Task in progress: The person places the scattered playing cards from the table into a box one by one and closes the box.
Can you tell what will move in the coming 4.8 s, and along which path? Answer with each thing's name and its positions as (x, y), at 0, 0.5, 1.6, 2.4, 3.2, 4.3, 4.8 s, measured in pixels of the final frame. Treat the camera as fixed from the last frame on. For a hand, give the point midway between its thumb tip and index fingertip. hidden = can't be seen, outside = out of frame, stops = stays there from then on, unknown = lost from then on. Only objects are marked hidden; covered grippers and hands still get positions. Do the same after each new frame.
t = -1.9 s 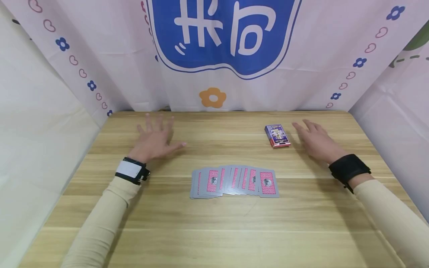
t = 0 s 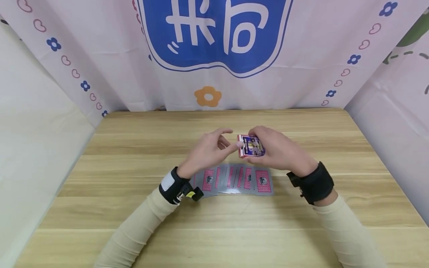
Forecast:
purple playing card box: (251, 146) (249, 150) (251, 142) (253, 142) (252, 145) (283, 148) (277, 151)
left hand: (231, 138) (234, 139) (225, 144) (232, 140) (233, 143) (261, 174) (257, 181)
right hand: (241, 149) (234, 152) (234, 143) (236, 140) (236, 146) (267, 150) (262, 153)

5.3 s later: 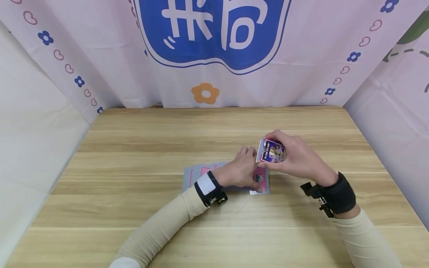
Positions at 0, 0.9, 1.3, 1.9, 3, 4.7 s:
pink-backed playing card: (260, 179) (243, 141) (245, 143) (256, 145) hidden hidden
pink-backed playing card: (249, 179) (249, 179) (249, 179) (249, 179) (249, 179) (258, 182)
left hand: (259, 177) (241, 136) (243, 135) (250, 139) (249, 158) (248, 176)

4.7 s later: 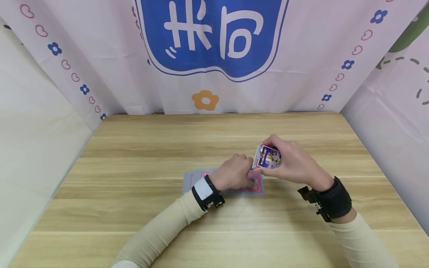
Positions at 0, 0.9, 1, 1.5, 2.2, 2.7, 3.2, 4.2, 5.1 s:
pink-backed playing card: (255, 182) (253, 183) (252, 183) (243, 146) (246, 144) (254, 145) (260, 146) hidden hidden

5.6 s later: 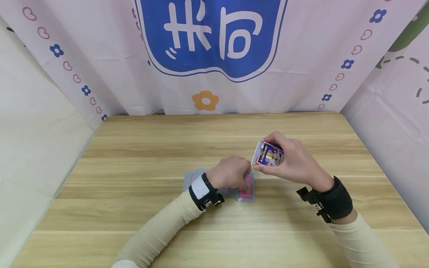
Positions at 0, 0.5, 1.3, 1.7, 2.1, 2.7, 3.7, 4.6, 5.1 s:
pink-backed playing card: (245, 187) (245, 187) (245, 182) (237, 152) (238, 149) (240, 145) (248, 148) (255, 151) hidden
left hand: (241, 184) (241, 187) (240, 180) (236, 152) (237, 146) (238, 142) (245, 144) (240, 151) (245, 159)

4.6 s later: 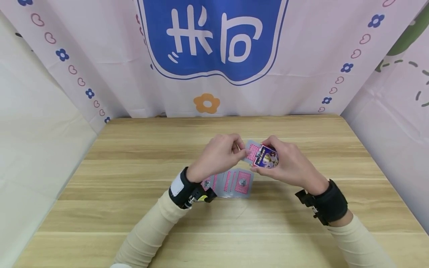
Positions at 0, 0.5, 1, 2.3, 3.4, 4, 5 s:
pink-backed playing card: (243, 182) (243, 182) (243, 182) (243, 182) (243, 174) (232, 146) (244, 147)
left hand: (240, 153) (245, 160) (245, 163) (240, 177) (237, 170) (229, 144) (239, 145)

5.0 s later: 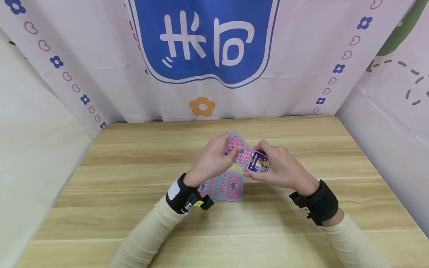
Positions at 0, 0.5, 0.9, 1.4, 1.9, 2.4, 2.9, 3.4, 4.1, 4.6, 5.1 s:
pink-backed playing card: (239, 149) (243, 153) (246, 158) (248, 157) hidden hidden hidden hidden hidden hidden hidden
pink-backed playing card: (234, 188) (234, 188) (234, 188) (234, 188) (234, 188) (234, 188) (234, 188) (235, 189) (235, 180) (233, 151) (235, 152)
left hand: (234, 147) (235, 152) (232, 162) (239, 156) (241, 163) (241, 164) (233, 168) (229, 183) (225, 175) (229, 149) (230, 150)

